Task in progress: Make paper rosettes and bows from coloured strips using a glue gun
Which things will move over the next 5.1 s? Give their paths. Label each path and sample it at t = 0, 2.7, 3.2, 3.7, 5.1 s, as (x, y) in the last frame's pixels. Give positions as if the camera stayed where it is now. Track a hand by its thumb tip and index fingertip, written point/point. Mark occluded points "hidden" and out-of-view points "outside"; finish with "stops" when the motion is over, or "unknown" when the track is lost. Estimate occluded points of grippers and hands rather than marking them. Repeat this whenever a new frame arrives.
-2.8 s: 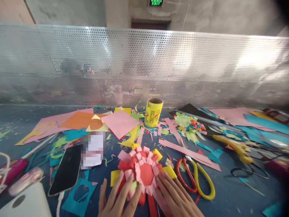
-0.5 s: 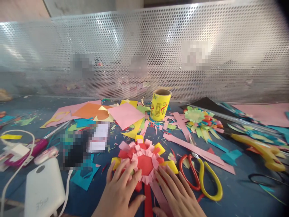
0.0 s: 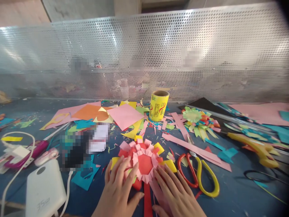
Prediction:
pink, red and yellow paper rosette: (144, 165) outside outside (136, 158) (136, 166)
long pink paper strip: (196, 149) (196, 149) (196, 149) (183, 144) (167, 131)
left hand: (134, 183)/(138, 164) outside unknown

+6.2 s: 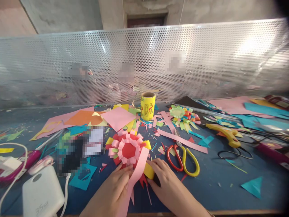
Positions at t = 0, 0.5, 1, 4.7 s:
pink, red and yellow paper rosette: (129, 152) (128, 149) (129, 151) (112, 207)
long pink paper strip: (135, 177) (132, 173) (118, 122) (114, 137)
left hand: (126, 184)/(136, 173) (121, 182)/(132, 169) (114, 126)/(115, 128) (84, 210)/(93, 195)
right hand: (154, 177)/(145, 163) (152, 174)/(147, 163) (153, 173)/(147, 164) (139, 213)/(119, 206)

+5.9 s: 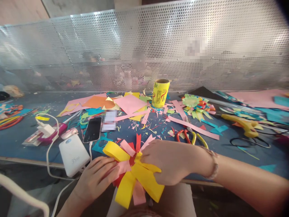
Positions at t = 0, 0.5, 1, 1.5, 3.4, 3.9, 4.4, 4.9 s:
pink, red and yellow paper rosette: (134, 167) (133, 165) (134, 166) (133, 166) (155, 142) (157, 141) (154, 141) (153, 142)
yellow glue gun: (242, 124) (242, 124) (242, 124) (242, 124) hidden (228, 98) (162, 125) (163, 125)
left hand: (112, 173)/(119, 170) (110, 171)/(120, 167) (110, 170)/(120, 167) (109, 171)/(119, 167) (136, 155)/(148, 148) (168, 169)/(167, 151) (158, 179)/(156, 145) (150, 172)/(152, 149)
right hand: (150, 173)/(147, 169) (150, 173)/(137, 166) (150, 173)/(136, 166) (147, 169)/(133, 161) unknown

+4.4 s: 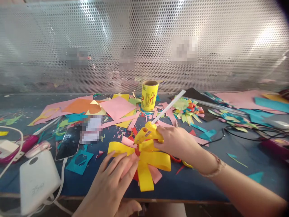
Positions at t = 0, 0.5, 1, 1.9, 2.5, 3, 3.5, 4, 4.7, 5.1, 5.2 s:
yellow glue gun: (149, 134) (150, 134) (148, 133) (153, 134) (155, 140) (149, 140) (146, 142) (147, 136) (147, 137) (152, 137) (152, 137)
left hand: (141, 209)/(140, 162) (133, 197)/(136, 166) (132, 191)/(135, 167) (132, 184)/(135, 168) (132, 185)/(137, 165) (131, 197)/(137, 168) (116, 150)/(127, 144) (124, 134)/(131, 143) (124, 136)/(130, 145) unknown
right hand: (157, 137)/(160, 135) (163, 138)/(164, 139) (160, 137)/(163, 140) (165, 138)/(168, 138) (169, 145)/(173, 148) (163, 149)/(169, 152) (162, 147)/(164, 149) (162, 143)/(165, 149) (162, 144)/(165, 148) (164, 145)/(169, 148) (166, 146)/(169, 149)

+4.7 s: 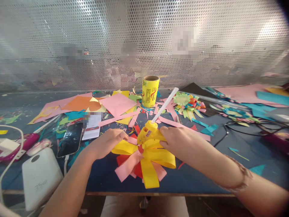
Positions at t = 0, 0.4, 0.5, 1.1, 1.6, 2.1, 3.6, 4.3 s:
yellow glue gun: (149, 133) (154, 133) (153, 132) (155, 132) (154, 133) (154, 134) (151, 139) (156, 147)
right hand: (164, 139)/(166, 143) (166, 140)/(170, 143) (168, 141)/(171, 145) (169, 141)/(173, 146) (169, 140)/(169, 142) (172, 142)/(174, 149) (170, 150)/(173, 156) (173, 160)/(182, 168)

